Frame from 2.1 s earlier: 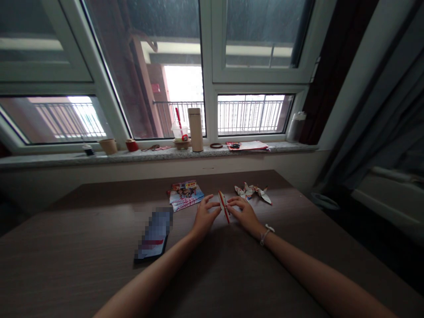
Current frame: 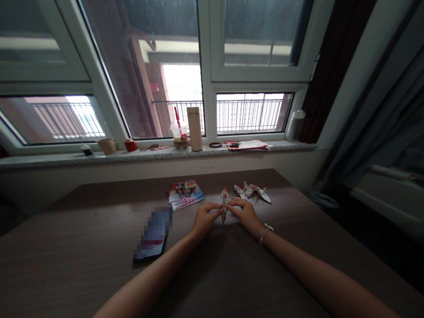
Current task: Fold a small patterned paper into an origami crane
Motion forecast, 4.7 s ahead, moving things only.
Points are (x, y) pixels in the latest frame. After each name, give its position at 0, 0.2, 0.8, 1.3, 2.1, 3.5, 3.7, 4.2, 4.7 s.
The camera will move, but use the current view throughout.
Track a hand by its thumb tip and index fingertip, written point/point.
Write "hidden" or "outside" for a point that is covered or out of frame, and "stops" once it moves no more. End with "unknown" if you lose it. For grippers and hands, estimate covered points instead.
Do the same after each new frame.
patterned origami paper: (225, 205) (224, 204) (223, 208) (223, 215) (223, 217) (222, 214) (223, 214) (226, 212) (225, 216)
left hand: (225, 210)/(223, 208) (222, 209)/(222, 207) (220, 209)/(219, 208) (220, 215)/(221, 213) (222, 216)/(223, 209) (219, 213)/(217, 213) (220, 215)/(219, 215) (223, 221)/(223, 217) (224, 220)/(224, 215)
right hand: (226, 205)/(226, 207) (226, 205)/(226, 207) (226, 208)/(228, 206) (226, 214)/(225, 213) (225, 212)/(224, 215) (228, 214)/(224, 212) (229, 214)/(224, 211) (230, 209)/(230, 210) (227, 212)/(227, 211)

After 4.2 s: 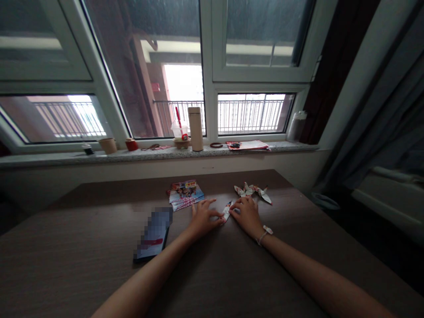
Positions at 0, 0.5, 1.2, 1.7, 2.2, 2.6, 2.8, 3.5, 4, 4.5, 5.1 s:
left hand: (223, 221)/(223, 217) (224, 221)/(224, 216) (225, 219)/(225, 209) (223, 220)/(226, 208) (224, 220)/(223, 204) (224, 220)/(225, 209) (224, 218)/(223, 206) stops
right hand: (230, 210)/(230, 210) (228, 213)/(227, 211) (227, 214)/(229, 212) (227, 215)/(229, 211) (228, 214)/(229, 212) (228, 215)/(228, 212) (228, 216)/(228, 212) (229, 215)/(229, 210) (228, 214)/(227, 210) (227, 221)/(226, 218) (228, 231)/(229, 229)

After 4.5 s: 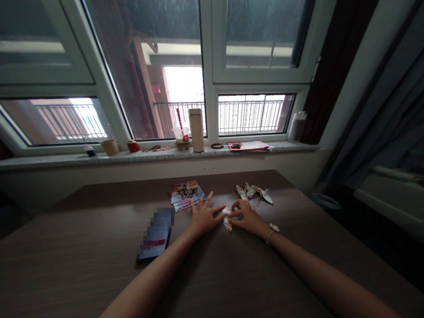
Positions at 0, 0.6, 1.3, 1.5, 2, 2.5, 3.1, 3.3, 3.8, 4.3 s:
left hand: (225, 215)/(225, 205) (225, 215)/(225, 205) (222, 221)/(224, 217) (221, 223)/(224, 217) (221, 223)/(224, 217) (224, 223)/(224, 219) (222, 214)/(222, 216) stops
right hand: (229, 222)/(227, 218) (229, 232)/(230, 229) (232, 219)/(229, 219) (232, 219)/(227, 220) (230, 217)/(228, 218) (229, 213)/(228, 216) (229, 214)/(227, 215) stops

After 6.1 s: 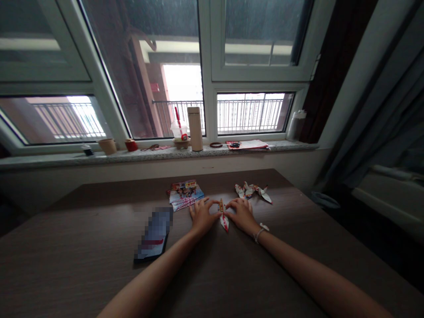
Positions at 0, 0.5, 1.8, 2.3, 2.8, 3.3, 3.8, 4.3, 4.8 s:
patterned origami paper: (223, 217) (224, 214) (225, 207) (225, 209) (226, 218) (226, 218) (226, 219) (225, 214) (223, 210)
left hand: (220, 213)/(218, 204) (221, 211)/(220, 210) (220, 210)/(220, 209) (217, 211)/(217, 211) (221, 214)/(219, 211) (222, 217)/(221, 215) (221, 220)/(221, 214) (222, 221)/(222, 217) (221, 214)/(221, 216)

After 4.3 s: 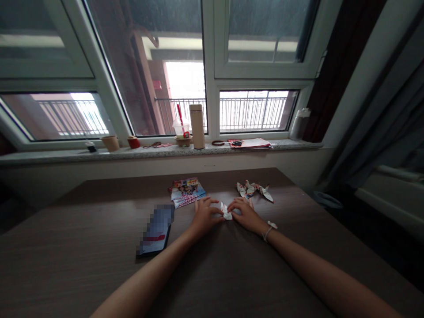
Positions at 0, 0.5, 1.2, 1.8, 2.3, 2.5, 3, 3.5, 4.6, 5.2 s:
patterned origami paper: (226, 212) (224, 208) (224, 207) (224, 207) (223, 208) (223, 209) (224, 209) (224, 208) (225, 203) (225, 204)
left hand: (223, 219)/(223, 215) (222, 212)/(222, 214) (222, 212)/(221, 214) (222, 212)/(222, 208) (224, 212)/(222, 212) (225, 212)/(221, 212) (225, 213)/(222, 206) (225, 213)/(218, 201) (223, 210)/(222, 209) (222, 210)/(224, 213)

